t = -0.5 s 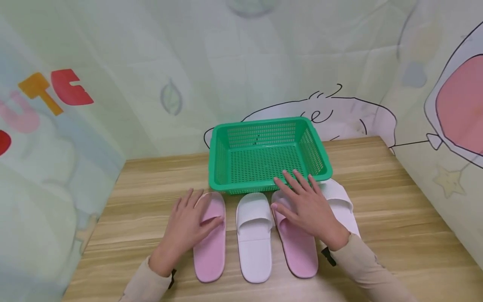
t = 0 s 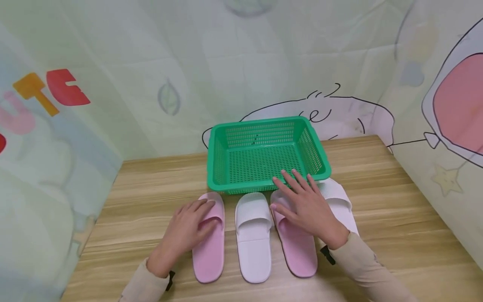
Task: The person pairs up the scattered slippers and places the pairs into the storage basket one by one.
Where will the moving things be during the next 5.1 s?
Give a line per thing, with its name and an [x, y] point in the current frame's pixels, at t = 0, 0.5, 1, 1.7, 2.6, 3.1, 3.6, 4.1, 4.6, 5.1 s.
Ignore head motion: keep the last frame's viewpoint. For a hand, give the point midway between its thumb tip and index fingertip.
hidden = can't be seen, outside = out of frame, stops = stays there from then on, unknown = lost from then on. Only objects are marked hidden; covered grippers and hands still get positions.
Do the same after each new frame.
pink slipper: [209, 238] [209, 238] [212, 240] [226, 247] [233, 250] stops
left hand: [208, 211] [207, 209] [205, 210] [208, 219] [210, 232] [210, 232] [220, 238] [220, 245] stops

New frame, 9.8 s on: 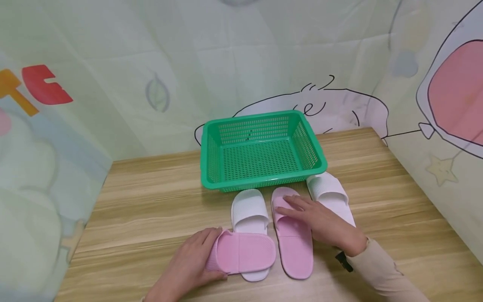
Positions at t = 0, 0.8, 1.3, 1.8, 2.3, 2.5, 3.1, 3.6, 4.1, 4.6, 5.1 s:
pink slipper: [235, 253] [234, 253] [237, 251] [237, 240] [235, 239] [235, 239] [233, 238] [233, 237] [232, 236] [233, 236] [236, 235]
left hand: [217, 250] [216, 249] [218, 245] [218, 237] [217, 237] [217, 237] [215, 236] [215, 235] [213, 235] [215, 234] [218, 233]
right hand: [284, 212] [282, 213] [282, 214] [283, 215] [283, 213] [287, 213] [291, 215] [282, 218] [283, 224] stops

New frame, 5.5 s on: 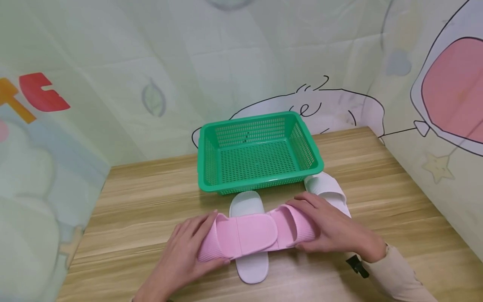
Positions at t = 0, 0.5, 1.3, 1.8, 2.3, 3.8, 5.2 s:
pink slipper: [285, 229] [286, 227] [287, 223] stops
right hand: [282, 224] [283, 222] [285, 219] [286, 217] [285, 216] [280, 217] [272, 222]

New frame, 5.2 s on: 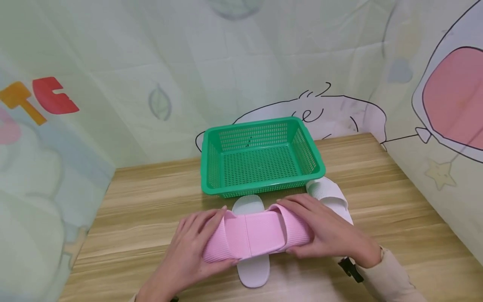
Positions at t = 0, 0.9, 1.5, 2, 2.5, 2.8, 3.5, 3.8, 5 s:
pink slipper: [291, 226] [289, 229] [288, 230] [287, 231] [284, 232] [283, 232] stops
left hand: [225, 233] [226, 233] [227, 233] [229, 234] [230, 233] [231, 233] [236, 232] stops
right hand: [274, 225] [272, 226] [270, 227] [269, 228] [266, 229] stops

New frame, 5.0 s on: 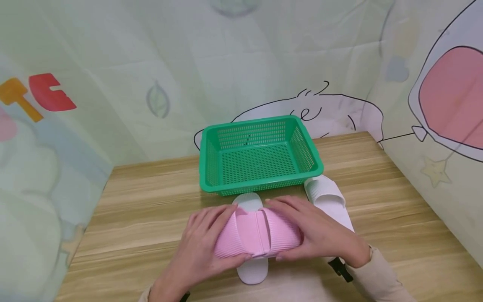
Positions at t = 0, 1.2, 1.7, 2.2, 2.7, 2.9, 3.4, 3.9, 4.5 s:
left hand: [236, 230] [239, 230] [241, 231] [244, 231] [248, 235] [248, 233] stops
right hand: [262, 228] [262, 232] [262, 232] [260, 235] [258, 238] [259, 238] [261, 233] stops

